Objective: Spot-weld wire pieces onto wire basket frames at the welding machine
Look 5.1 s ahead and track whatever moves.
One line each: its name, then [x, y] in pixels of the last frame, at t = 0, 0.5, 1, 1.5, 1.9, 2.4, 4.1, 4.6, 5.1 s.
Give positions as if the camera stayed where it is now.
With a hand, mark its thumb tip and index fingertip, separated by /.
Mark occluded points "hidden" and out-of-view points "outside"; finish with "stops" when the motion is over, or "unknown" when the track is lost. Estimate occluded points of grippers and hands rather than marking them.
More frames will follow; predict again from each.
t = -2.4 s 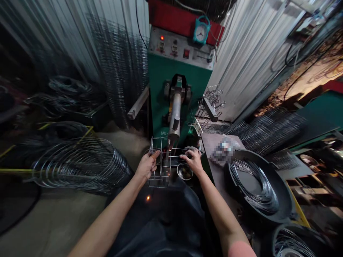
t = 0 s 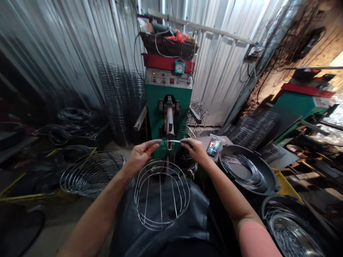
round wire basket with handle: [162, 193] [165, 218] [167, 221] [170, 211] [171, 208] [172, 207] hidden [155, 192] [152, 193]
left hand: [161, 147]/[162, 141] [159, 158]/[160, 154] [160, 159]/[163, 153] [160, 154]/[163, 150] stops
right hand: [181, 144]/[177, 143] [178, 156]/[174, 155] [181, 158]/[174, 154] [179, 153]/[174, 151] [178, 152]/[175, 152] [178, 152]/[176, 152] [226, 169]/[224, 165] [287, 242]/[286, 247] [295, 242]/[295, 248]

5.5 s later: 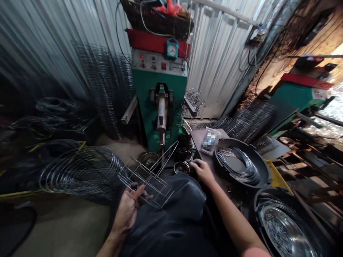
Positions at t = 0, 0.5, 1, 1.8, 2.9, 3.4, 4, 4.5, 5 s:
round wire basket with handle: [147, 184] [142, 180] [145, 175] [144, 169] [154, 189] [151, 185] [147, 183] [148, 188] [148, 186]
left hand: [144, 187]/[138, 185] [139, 185]/[135, 183] [141, 176]/[137, 177] [144, 171]/[138, 171] [137, 219]/[152, 220] [143, 190]/[139, 183] [135, 185]/[132, 185] [135, 190]/[133, 189] [134, 188]/[133, 188]
right hand: [192, 162]/[192, 166] [167, 152]/[168, 157] [166, 148]/[166, 152] [165, 166]/[164, 168] [190, 181]/[187, 176] [277, 235]/[281, 242] [279, 232]/[277, 238] [186, 162]/[186, 167] [169, 154]/[169, 160]

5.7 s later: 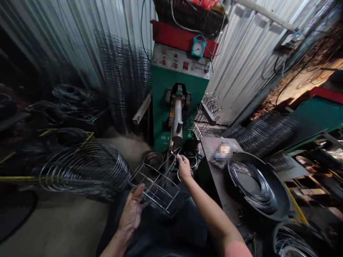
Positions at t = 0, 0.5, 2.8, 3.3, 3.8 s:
round wire basket frame: hidden hidden [69, 175] [76, 154] [158, 191]
left hand: [142, 187]/[141, 187] [145, 188]/[142, 188] [91, 193]/[79, 180] [65, 154]/[65, 150] [110, 186]/[113, 187]
right hand: [177, 155]/[176, 160] [177, 178]/[175, 180] unknown

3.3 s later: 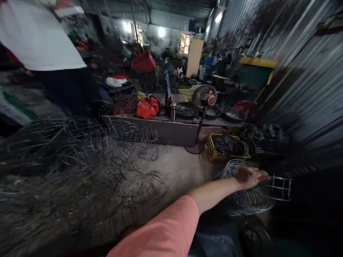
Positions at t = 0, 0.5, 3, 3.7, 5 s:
round wire basket frame: [271, 187] outside outside outside outside
left hand: [270, 182]/[267, 178] [291, 254]/[286, 254] outside outside outside

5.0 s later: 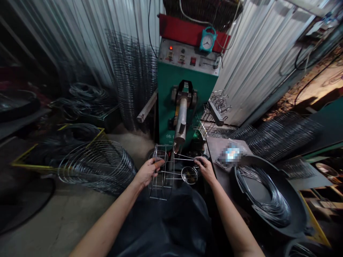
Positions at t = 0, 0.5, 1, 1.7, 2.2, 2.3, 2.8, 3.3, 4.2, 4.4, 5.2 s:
round wire basket frame: [161, 172] [163, 170] [165, 170] [165, 167] [166, 165] [166, 165] [166, 164] [169, 170] [158, 207] [143, 202] [134, 198]
U-shaped wire handle: [183, 166] [184, 162] [188, 162] [186, 159] [186, 157] [186, 157] [185, 156] [192, 160] [198, 204] [189, 198] [184, 195]
left hand: [166, 162]/[162, 162] [168, 158]/[164, 158] [168, 158]/[163, 158] [167, 157]/[162, 157] [168, 154]/[164, 154] [168, 153]/[164, 153] [169, 151]/[164, 151] [169, 157]/[164, 158] [143, 247]/[143, 223] [138, 230]/[134, 205] [124, 211]/[124, 196]
right hand: [195, 160]/[194, 161] [196, 157]/[195, 158] [206, 160]/[203, 157] [188, 159]/[187, 159] [189, 156]/[188, 157] [189, 155]/[188, 156] [188, 152]/[188, 153] [179, 185]/[174, 182] [194, 172]/[189, 167] [217, 179]/[212, 171] [205, 192]/[200, 187]

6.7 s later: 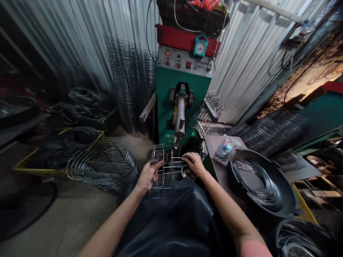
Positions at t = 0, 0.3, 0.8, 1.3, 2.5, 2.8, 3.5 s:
round wire basket frame: [162, 171] [167, 167] [168, 162] [169, 162] [168, 163] [169, 162] [168, 159]
U-shaped wire handle: [178, 163] [181, 159] [183, 156] [184, 155] [190, 155] [188, 155] [185, 151]
left hand: [163, 162]/[157, 162] [167, 156]/[162, 157] [169, 152]/[165, 154] [169, 150]/[164, 153] [170, 151]/[163, 154] [171, 152]/[164, 154] [169, 148]/[164, 150]
right hand: [182, 158]/[181, 158] [185, 153]/[184, 154] [185, 149]/[185, 150] [187, 149]/[186, 147] [201, 159]/[199, 157] [188, 153]/[190, 155] [185, 148]/[187, 152]

